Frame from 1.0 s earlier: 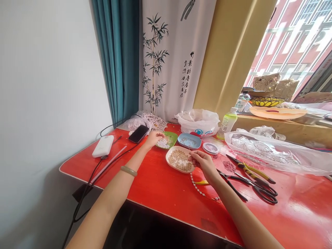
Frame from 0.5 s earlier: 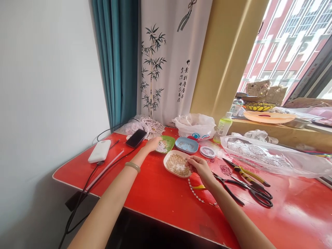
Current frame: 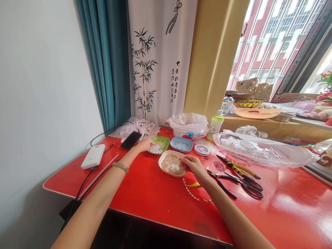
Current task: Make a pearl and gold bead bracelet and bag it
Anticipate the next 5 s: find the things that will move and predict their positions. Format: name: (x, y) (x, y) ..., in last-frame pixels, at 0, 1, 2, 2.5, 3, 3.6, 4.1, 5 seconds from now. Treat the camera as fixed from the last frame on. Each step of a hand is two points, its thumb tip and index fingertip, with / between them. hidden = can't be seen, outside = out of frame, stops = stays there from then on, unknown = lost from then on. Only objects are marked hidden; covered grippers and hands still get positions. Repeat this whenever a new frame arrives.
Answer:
left hand: (155, 144)/(155, 142) (157, 142)/(158, 141) (174, 155)/(174, 152) (175, 154)/(173, 152) (175, 155)/(173, 153) (175, 156)/(174, 154) (170, 155)/(171, 155) (164, 160)/(165, 163)

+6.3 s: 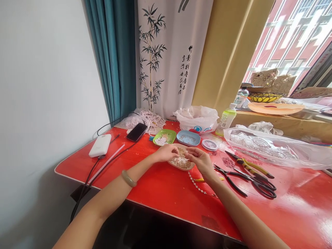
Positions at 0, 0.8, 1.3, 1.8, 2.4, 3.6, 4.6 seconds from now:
left hand: (179, 157)/(179, 158) (181, 149)/(181, 148) (181, 148)/(181, 148) (180, 146)/(181, 148) (160, 140)/(164, 140) (178, 151)/(179, 151) (180, 149)/(181, 150)
right hand: (186, 153)/(185, 151) (183, 156)/(182, 158) (182, 157)/(181, 159) (183, 156)/(182, 156) (185, 154)/(184, 154) (184, 154)/(183, 156) (182, 157)/(180, 157)

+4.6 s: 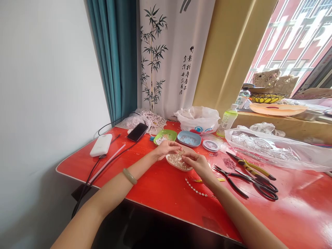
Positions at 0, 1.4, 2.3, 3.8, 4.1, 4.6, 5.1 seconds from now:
left hand: (181, 150)/(182, 150) (158, 147)/(158, 145) (150, 138)/(150, 138) (181, 149)/(180, 147) (182, 151)/(181, 148) (183, 152)/(182, 151) (183, 154)/(182, 152)

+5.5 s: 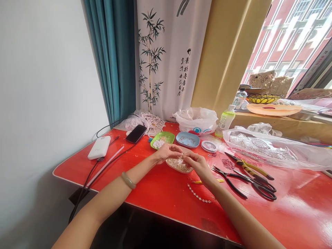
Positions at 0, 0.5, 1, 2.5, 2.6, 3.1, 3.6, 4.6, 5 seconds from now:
left hand: (182, 155)/(182, 153) (182, 152)/(181, 152) (174, 165)/(175, 161) (181, 153)/(181, 152) stops

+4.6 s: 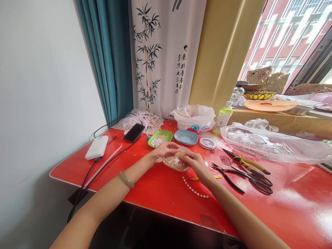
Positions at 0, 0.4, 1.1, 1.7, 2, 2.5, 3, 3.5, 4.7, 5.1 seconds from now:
left hand: (179, 152)/(178, 149) (179, 152)/(177, 148) (179, 152)/(178, 150) (179, 153)/(179, 151) (179, 149)/(179, 151) (173, 156)/(175, 155) (175, 158)/(176, 159) (173, 165)/(174, 165) (179, 148)/(178, 151) (164, 142)/(167, 142)
right hand: (181, 156)/(181, 161) (182, 156)/(181, 161) (182, 157)/(182, 162) (181, 156)/(181, 162) (181, 154)/(180, 160) (184, 152)/(182, 153) (182, 154)/(180, 154) (182, 153)/(181, 153) (181, 155)/(179, 160) (182, 154)/(181, 160)

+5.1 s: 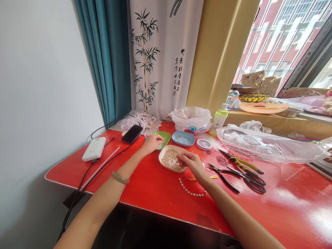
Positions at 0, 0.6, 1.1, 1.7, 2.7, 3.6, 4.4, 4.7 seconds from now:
green bead tray: (159, 140) hidden hidden (153, 144) stops

